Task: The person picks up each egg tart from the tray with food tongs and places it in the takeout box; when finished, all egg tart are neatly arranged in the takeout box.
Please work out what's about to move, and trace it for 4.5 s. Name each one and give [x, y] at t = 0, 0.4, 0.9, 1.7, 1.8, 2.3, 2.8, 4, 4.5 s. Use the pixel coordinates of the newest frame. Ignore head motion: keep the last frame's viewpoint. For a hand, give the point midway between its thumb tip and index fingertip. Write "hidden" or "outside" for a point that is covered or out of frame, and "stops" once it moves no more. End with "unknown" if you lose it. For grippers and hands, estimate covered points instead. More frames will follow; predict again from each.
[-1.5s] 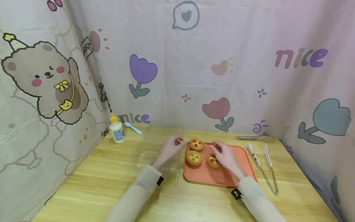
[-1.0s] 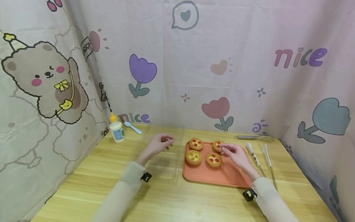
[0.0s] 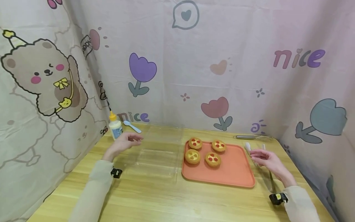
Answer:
white-tipped metal food tongs: [263, 166] [263, 166] [263, 166] [261, 165] [261, 165] [262, 162] [262, 156] [242, 156] [239, 154]
left hand: [137, 142] [131, 143] [129, 146] stops
right hand: [250, 156] [256, 161] [263, 166] [262, 170] [263, 169] [262, 163] [261, 159] [244, 159] [241, 159]

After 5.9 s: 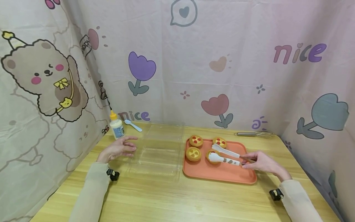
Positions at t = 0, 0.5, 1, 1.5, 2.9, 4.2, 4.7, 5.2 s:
white-tipped metal food tongs: [234, 158] [235, 161] [234, 161] [233, 159] [215, 149] [193, 148] [187, 148] [181, 149]
egg tart with red topping: [213, 157] [213, 157] [213, 157] [212, 155] [196, 144] [173, 145] [168, 145] [162, 148]
right hand: [240, 164] [240, 166] [241, 166] [239, 164] [220, 153] [196, 152] [190, 151] [184, 153]

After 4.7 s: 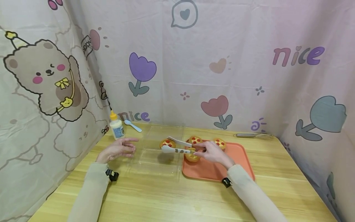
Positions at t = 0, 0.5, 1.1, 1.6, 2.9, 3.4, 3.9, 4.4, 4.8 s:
white-tipped metal food tongs: [187, 148] [181, 150] [177, 150] [174, 149] [170, 148] [174, 149] [170, 149] stops
egg tart with red topping: [168, 146] [162, 148] [157, 148] [154, 148] [152, 151] [151, 152] [149, 152] stops
right hand: [189, 151] [183, 153] [179, 152] [176, 151] [171, 150] [174, 151] [171, 151] stops

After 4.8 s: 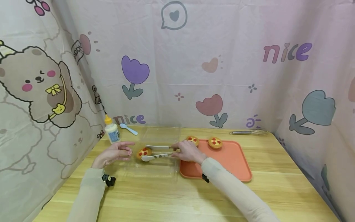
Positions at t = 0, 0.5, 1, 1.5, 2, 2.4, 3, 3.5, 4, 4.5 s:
white-tipped metal food tongs: [166, 152] [165, 152] [166, 152] [169, 150] [177, 148] [187, 146] [197, 146] [203, 149] [207, 152] [209, 153]
right hand: [166, 153] [166, 153] [167, 153] [170, 151] [178, 151] [189, 149] [201, 150] [207, 153] [210, 155] [213, 156]

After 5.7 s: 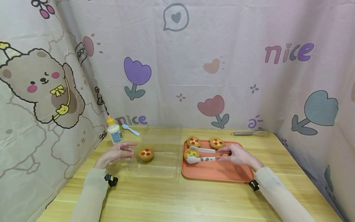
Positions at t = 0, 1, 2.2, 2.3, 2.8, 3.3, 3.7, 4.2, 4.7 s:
white-tipped metal food tongs: [211, 155] [210, 148] [194, 149] [192, 150] [186, 154] [181, 156] [177, 158] [174, 159] [173, 160]
egg tart with yellow topping: [191, 155] [190, 147] [174, 147] [172, 148] [166, 153] [161, 158] [157, 161] [154, 164] [153, 164]
right hand: [215, 157] [214, 152] [198, 153] [196, 154] [189, 157] [183, 158] [179, 160] [176, 160] [175, 160]

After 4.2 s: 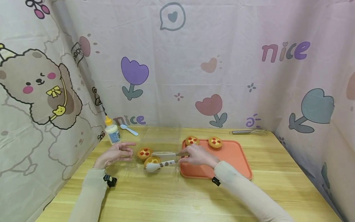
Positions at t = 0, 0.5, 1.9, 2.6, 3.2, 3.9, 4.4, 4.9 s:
white-tipped metal food tongs: [172, 159] [171, 159] [172, 157] [176, 155] [186, 147] [204, 144] [213, 144] [222, 143]
right hand: [174, 160] [173, 160] [174, 159] [179, 156] [191, 149] [208, 147] [217, 147] [226, 147]

